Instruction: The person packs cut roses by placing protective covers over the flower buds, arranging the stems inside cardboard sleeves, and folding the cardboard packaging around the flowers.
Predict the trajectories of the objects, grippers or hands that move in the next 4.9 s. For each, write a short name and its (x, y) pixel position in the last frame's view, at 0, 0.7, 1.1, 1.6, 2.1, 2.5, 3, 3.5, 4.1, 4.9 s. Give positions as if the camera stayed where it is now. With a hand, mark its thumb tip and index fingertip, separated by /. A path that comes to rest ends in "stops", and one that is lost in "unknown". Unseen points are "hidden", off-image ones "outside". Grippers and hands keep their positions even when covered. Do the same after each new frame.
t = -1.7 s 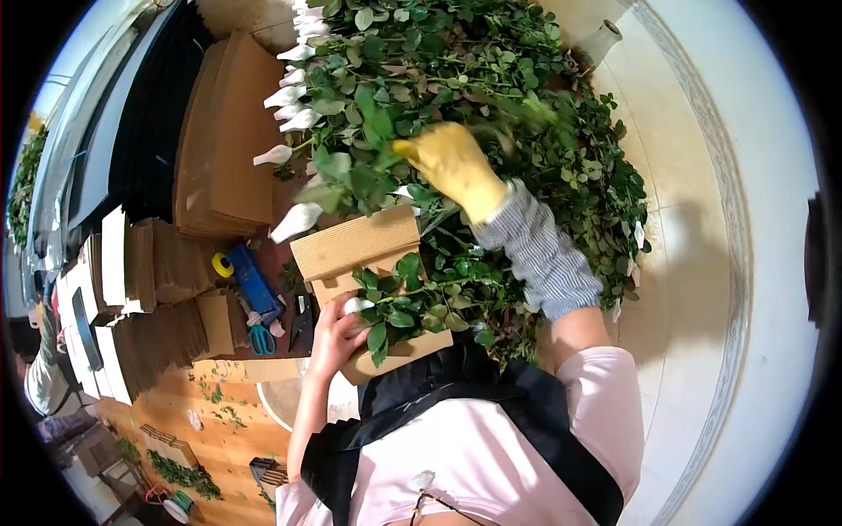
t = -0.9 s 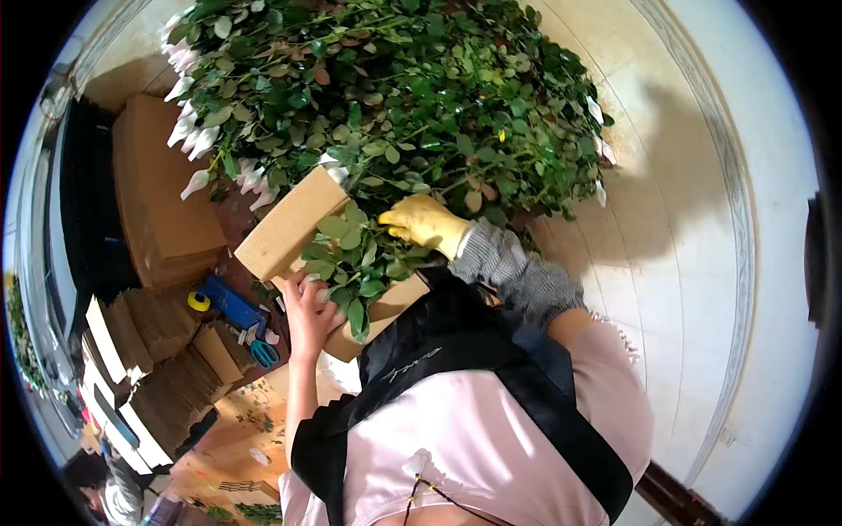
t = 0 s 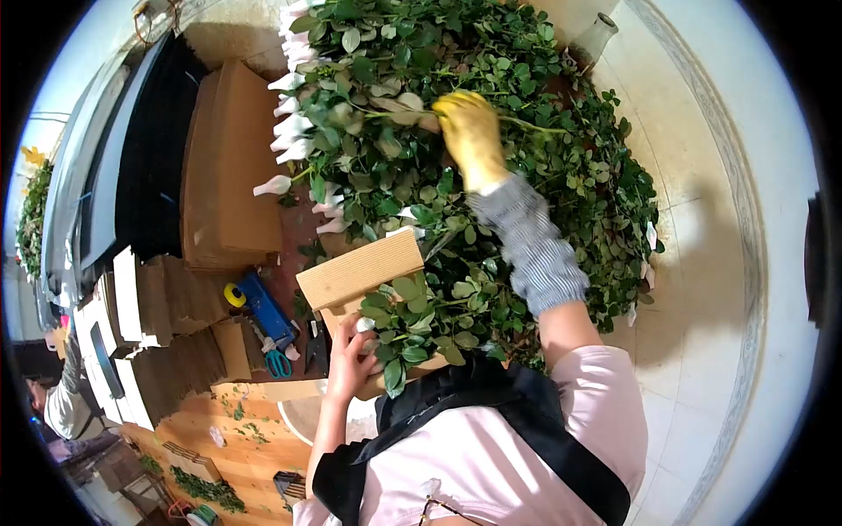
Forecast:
long-stemmed rose: (414, 117) (393, 120) (412, 174) (483, 197) (476, 200) (476, 200) hidden hidden hidden hidden
long-stemmed rose: hidden hidden hidden hidden (402, 69) (420, 107) (563, 232) (679, 193) hidden hidden
long-stemmed rose: hidden hidden hidden hidden hidden hidden hidden hidden (396, 24) (490, 165)
right hand: (443, 114)/(439, 106) (404, 119)/(398, 116) (412, 195)/(429, 161) (505, 186)/(497, 174) (419, 67)/(412, 65) (489, 85)/(473, 61) (543, 171)/(541, 143) (668, 182)/(660, 175) (398, 45)/(390, 30) (500, 155)/(495, 143)

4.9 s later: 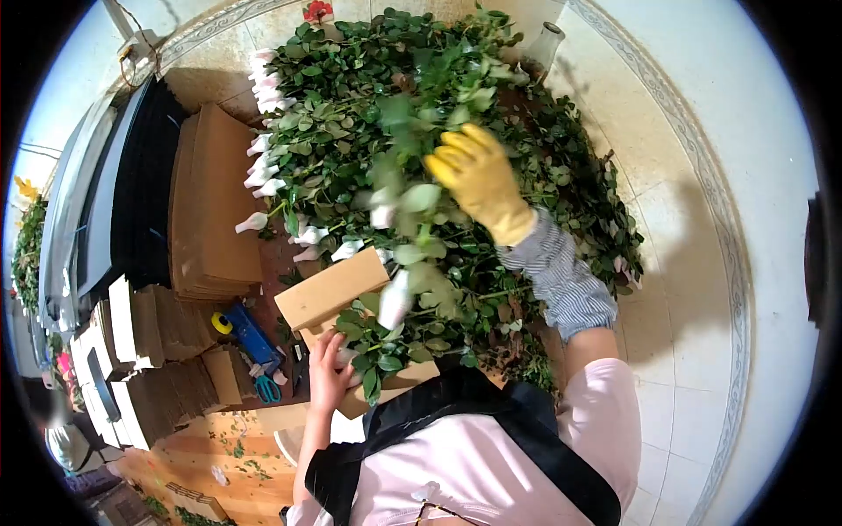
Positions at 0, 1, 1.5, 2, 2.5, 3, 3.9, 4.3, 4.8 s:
long-stemmed rose: hidden (430, 179) (413, 183) hidden hidden hidden hidden hidden hidden
long-stemmed rose: hidden hidden (365, 155) (366, 162) (418, 196) (404, 191) hidden hidden hidden
long-stemmed rose: hidden hidden hidden hidden hidden hidden (341, 156) (356, 189) (347, 186)
right hand: (442, 167)/(436, 157) (436, 165)/(430, 138) (428, 169)/(411, 156) (378, 168)/(370, 152) (441, 190)/(431, 187) (426, 193)/(417, 192) (346, 150)/(347, 137) (344, 199)/(335, 179) (346, 99)/(343, 92)

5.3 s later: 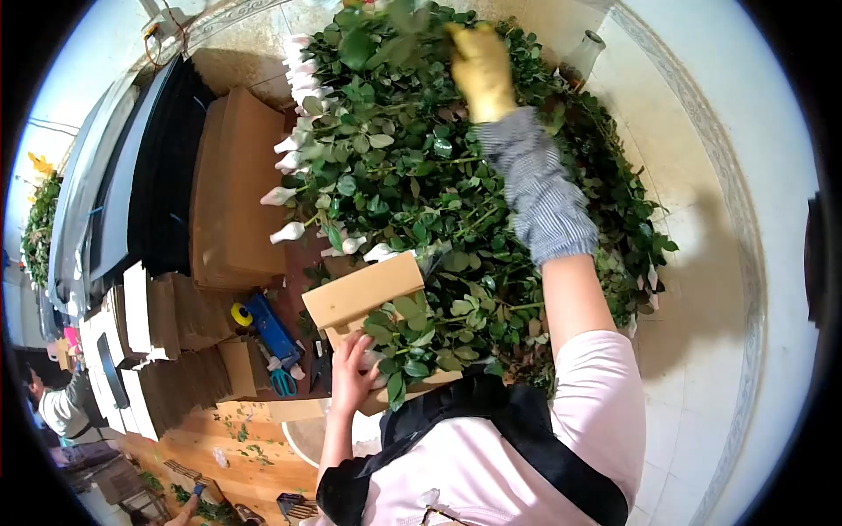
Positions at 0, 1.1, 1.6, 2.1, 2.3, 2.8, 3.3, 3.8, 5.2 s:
long-stemmed rose: (441, 33) (679, 176) hidden hidden hidden hidden hidden hidden hidden
long-stemmed rose: hidden hidden hidden (446, 86) (555, 118) (448, 304) (452, 317) (452, 317) hidden
long-stemmed rose: hidden hidden hidden hidden hidden hidden hidden (409, 96) (470, 291)
white mesh bud cover: hidden hidden hidden (338, 103) (507, 132) (357, 319) (364, 334) stops
right hand: (452, 49)/(445, 26) (673, 188)/(674, 182) (391, 90)/(388, 70) (477, 83)/(457, 71) (550, 117)/(544, 102) (468, 299)/(464, 298) (454, 283)/(440, 260) (397, 104)/(393, 99) (503, 294)/(497, 284)

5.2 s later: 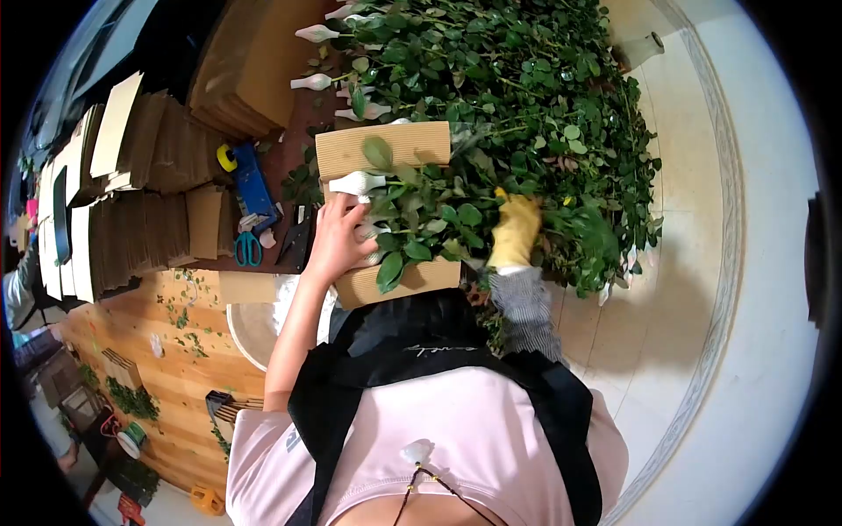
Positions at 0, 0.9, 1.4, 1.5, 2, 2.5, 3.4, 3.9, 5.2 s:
long-stemmed rose: (480, 195) (461, 189) (461, 189) (461, 189) (461, 189) (461, 189) (463, 178) (462, 175) (460, 185)
white mesh bud cover: (355, 184) (349, 181) (349, 181) (349, 181) (349, 181) (349, 181) (349, 181) (334, 198) hidden
left hand: (372, 241)/(367, 208) (356, 245)/(341, 256) (365, 228)/(346, 233) (360, 227)/(350, 230) (367, 230)/(364, 237) (368, 209)/(351, 212) (270, 209)/(269, 213) (326, 215)/(326, 217) (362, 254)/(357, 235)
right hand: (512, 209)/(508, 196) (399, 246)/(403, 244) (389, 234)/(396, 224) (395, 231)/(400, 225) (403, 232)/(403, 226) (394, 211)/(405, 205) (402, 197)/(413, 194) (405, 191)/(415, 189) (386, 213)/(396, 205)

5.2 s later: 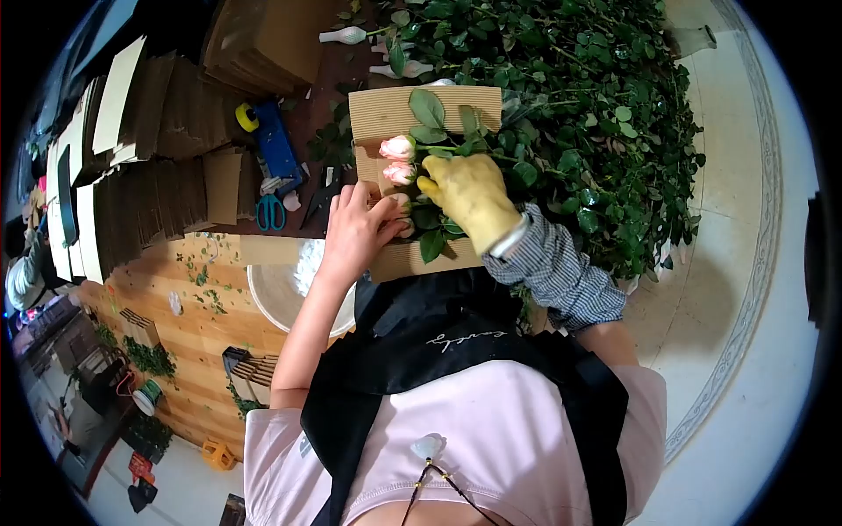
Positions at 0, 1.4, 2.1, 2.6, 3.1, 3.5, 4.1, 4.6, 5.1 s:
small cardboard piece: hidden hidden (219, 180) (214, 191) (397, 197) (397, 185) (398, 186) (380, 163) hidden
long-stemmed rose: (507, 158) (488, 151) hidden hidden hidden hidden hidden hidden hidden
left hand: (396, 226)/(392, 205) (396, 179)/(383, 158) (242, 195)/(223, 187) (245, 206)/(187, 187) (410, 211)/(414, 155) (412, 214)/(413, 158) (415, 215)/(412, 157) (400, 228)/(409, 179) (403, 211)/(350, 159)
right hand: (425, 183)/(436, 174) (415, 169)/(395, 140) (422, 186)/(410, 148) (434, 228)/(442, 185) (413, 185)/(429, 187) (448, 302)/(421, 268) (428, 259)/(445, 250) (412, 140)/(402, 91) (428, 190)/(429, 161)

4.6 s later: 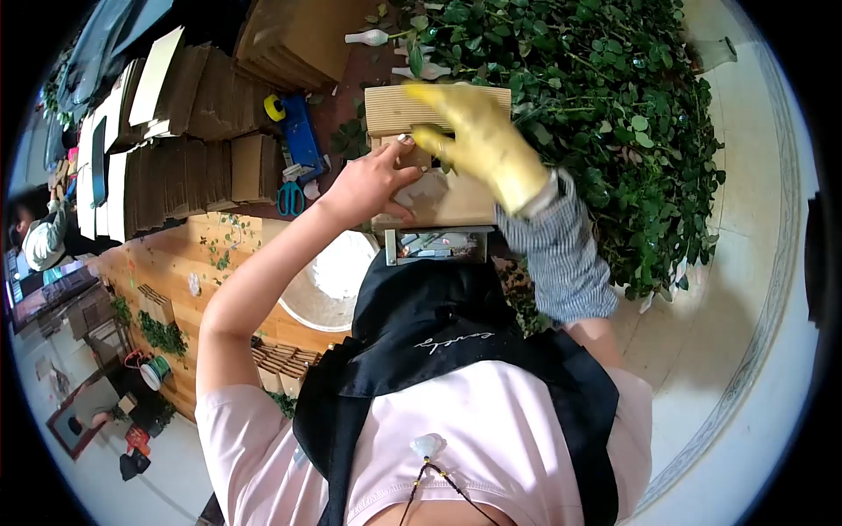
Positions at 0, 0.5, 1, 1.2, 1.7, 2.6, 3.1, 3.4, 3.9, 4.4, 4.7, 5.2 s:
corrugated cardboard sleeve: (438, 171) (435, 178) (439, 176) (425, 173) (419, 172) (411, 181) (406, 177) (407, 172) (426, 165) (445, 179) (433, 180) (420, 193)
black stapler: (338, 190) (338, 190) (338, 190) (338, 190) (330, 193) (355, 245) (333, 203) (355, 176) (387, 182) (518, 216) (516, 202) (526, 202)
left hand: (406, 218)/(418, 172) (411, 202)/(362, 148) (404, 207)/(386, 172) (360, 216)/(344, 191) (348, 218)/(339, 200) (335, 264)/(337, 230) (330, 220)/(329, 192) (353, 158)/(361, 174) (414, 254)/(367, 173) (448, 201)/(454, 181) (444, 201)/(456, 186) (440, 191)/(446, 179)
right hand: (418, 132)/(409, 86) (438, 184)/(440, 157) (418, 193)/(405, 155) (420, 198)/(400, 173) (418, 194)/(395, 172) (417, 191)/(397, 173) (415, 189)/(393, 170) (416, 187)/(393, 168) (390, 225)/(391, 185) (520, 239)/(537, 236) (511, 247)/(505, 228) (528, 231)/(519, 224)

